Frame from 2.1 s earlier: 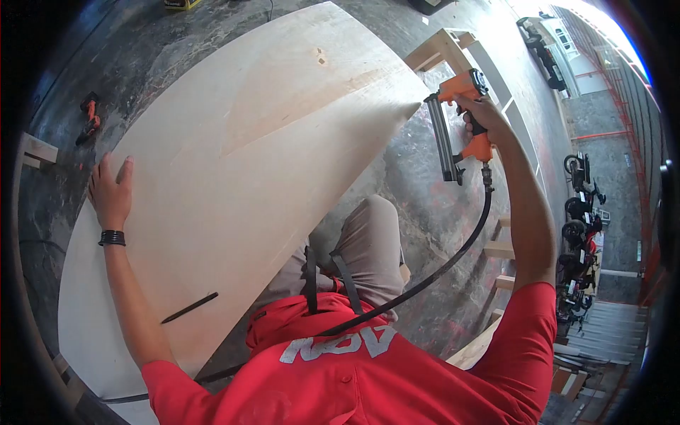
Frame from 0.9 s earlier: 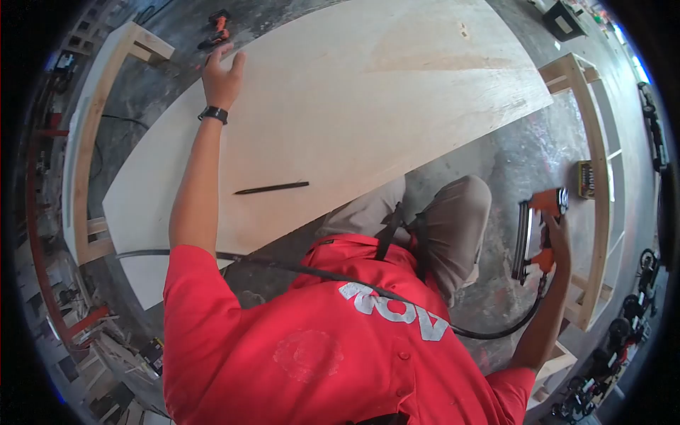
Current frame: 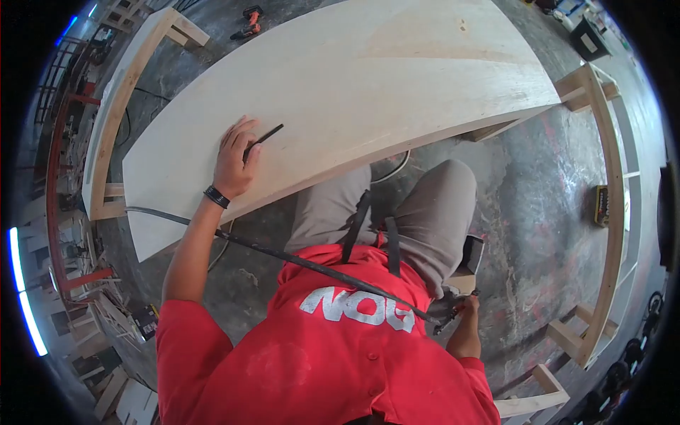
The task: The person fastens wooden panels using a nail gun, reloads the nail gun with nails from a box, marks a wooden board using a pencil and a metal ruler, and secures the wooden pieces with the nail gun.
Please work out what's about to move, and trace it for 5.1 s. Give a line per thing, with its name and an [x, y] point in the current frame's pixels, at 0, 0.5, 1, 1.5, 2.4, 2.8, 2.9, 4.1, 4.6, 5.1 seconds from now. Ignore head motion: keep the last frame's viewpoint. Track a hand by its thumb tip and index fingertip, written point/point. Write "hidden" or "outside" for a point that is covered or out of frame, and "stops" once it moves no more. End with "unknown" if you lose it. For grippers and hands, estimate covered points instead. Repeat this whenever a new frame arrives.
orange pneumatic nail gun: [452, 311] [455, 308] [461, 302] [470, 292] [470, 292] [470, 292] hidden hidden hidden hidden
black pencil: [263, 138] [263, 150] [415, 174] [451, 108] [450, 108] [444, 109] [448, 105] [187, 232] stops
left hand: [258, 146]/[255, 142] [279, 149]/[271, 143] [325, 198]/[308, 184] [206, 185]/[203, 183] [202, 187]/[202, 183] [201, 189]/[201, 186] [200, 197]/[199, 194] unknown
right hand: [467, 294]/[466, 294] [527, 191]/[527, 182] [422, 154]/[411, 160] [435, 112]/[434, 115] [429, 116]/[432, 121] [428, 117]/[432, 124] [433, 108]/[434, 115] [205, 215]/[209, 213] stops

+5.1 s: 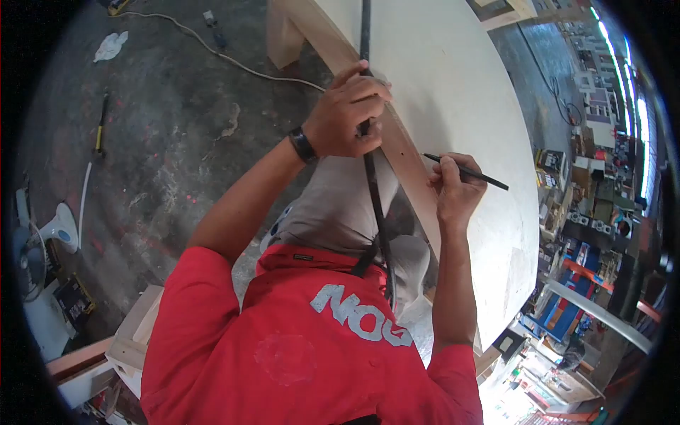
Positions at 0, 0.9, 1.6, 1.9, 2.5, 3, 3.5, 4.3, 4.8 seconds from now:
black pencil: [466, 171] [472, 303] [504, 307] [499, 293] [500, 288] hidden hidden hidden hidden
left hand: [375, 121]/[372, 117] [428, 127]/[430, 121] [469, 250]/[501, 219] [466, 247]/[498, 213] [473, 244]/[500, 208] unknown
right hand: [446, 158]/[444, 160] [464, 300]/[480, 291] [491, 296]/[516, 295] [482, 289]/[504, 279] [479, 282]/[505, 271] [541, 179]/[538, 187] [537, 242]/[525, 253] unknown

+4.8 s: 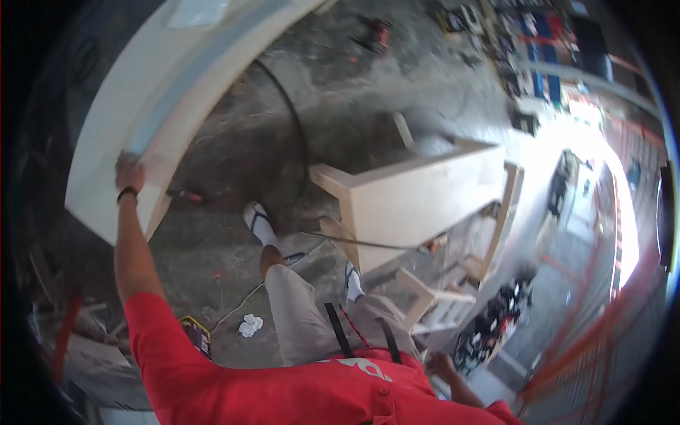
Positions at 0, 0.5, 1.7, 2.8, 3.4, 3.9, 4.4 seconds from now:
long metal ruler: [191, 70] [264, 142] [459, 239] [453, 209] [453, 205] [452, 209] [453, 211]
left hand: [141, 164]/[128, 152] [253, 234]/[233, 220] [444, 253]/[436, 256] [440, 211]/[428, 201] stops
right hand: [431, 356]/[427, 355] [412, 359]/[411, 356] [447, 285]/[444, 279] [439, 250]/[432, 250] [436, 249]/[431, 249] [439, 247]/[432, 247] [442, 247]/[434, 247]

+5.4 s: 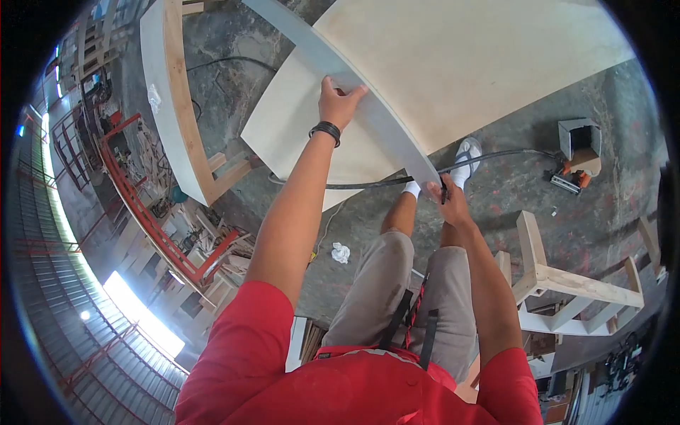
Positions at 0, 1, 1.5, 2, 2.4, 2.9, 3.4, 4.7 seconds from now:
black pencil: [443, 192] [329, 36] [345, 61] [433, 126] [480, 175] [592, 145] [597, 134] [599, 128]
long metal ruler: [353, 82] [342, 76] [346, 81] [344, 78] [370, 71] outside outside outside
left hand: [365, 88]/[330, 78] [357, 88]/[314, 65] [356, 89]/[316, 65] [363, 86]/[321, 59] [386, 74]/[341, 54] [517, 8]/outside [530, 1]/outside unknown
right hand: [431, 184]/[437, 181] [321, 38]/[324, 33] [344, 65]/[347, 62] [447, 198]/[454, 192] [469, 172]/[472, 165] [585, 137]/[579, 131] [592, 125]/[585, 121] [593, 117]/[587, 114]

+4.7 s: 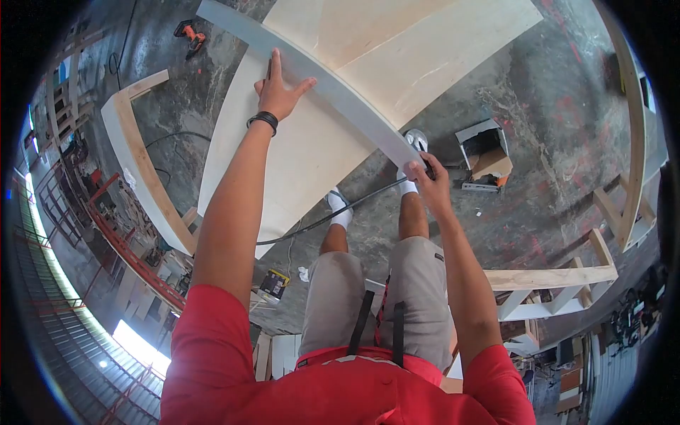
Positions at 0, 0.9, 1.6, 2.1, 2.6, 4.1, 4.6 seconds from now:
black pencil: [428, 168] [431, 168] [430, 166] [429, 164] [304, 35] [388, 277] hidden
long metal ruler: [319, 78] [320, 79] [316, 74] [315, 75] [305, 70] [296, 190] [305, 291]
right hand: [412, 164]/[415, 157] [415, 163]/[418, 156] [415, 162]/[416, 155] [419, 160]/[421, 153] [307, 39]/[309, 34] [393, 269]/[395, 269] [297, 316]/[296, 305]

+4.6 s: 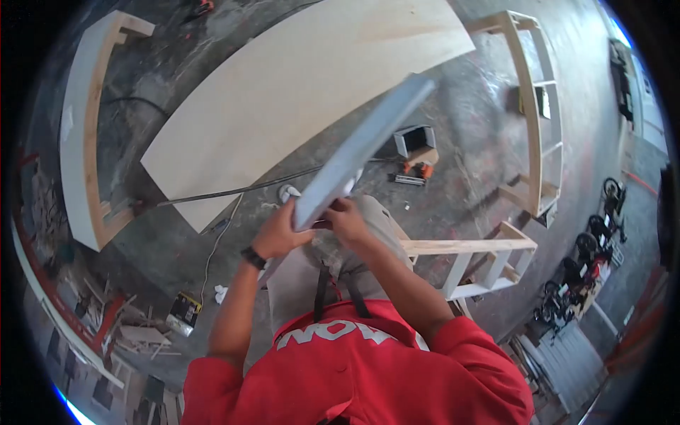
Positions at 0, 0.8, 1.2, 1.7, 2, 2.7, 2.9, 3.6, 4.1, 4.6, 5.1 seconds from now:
orange pneumatic nail gun: [413, 174] [416, 174] [419, 172] [457, 177] [496, 166] [291, 177] [279, 176] [279, 166] stops
long metal ruler: [359, 147] [210, 110] [203, 133] [200, 139] [200, 138] [193, 178] [194, 179] [194, 179] [194, 179] [204, 185] [205, 186]
left hand: [313, 233]/[302, 207] [217, 140]/[196, 140] [216, 139]/[189, 138] [213, 139]/[190, 136] [213, 139]/[191, 136] [203, 166]/[186, 161] [204, 167]/[188, 161] [205, 165]/[186, 161] [206, 164]/[186, 160] [215, 171]/[197, 166] [215, 172]/[198, 168]
right hand: [320, 209]/[314, 202] [415, 159]/[415, 162] [422, 157]/[418, 158] [459, 163]/[460, 167] [495, 160]/[503, 163] [298, 175]/[305, 164] [282, 174]/[291, 165] [283, 166]/[293, 157] [282, 164]/[293, 155] [276, 160]/[292, 157] [276, 159]/[289, 152]

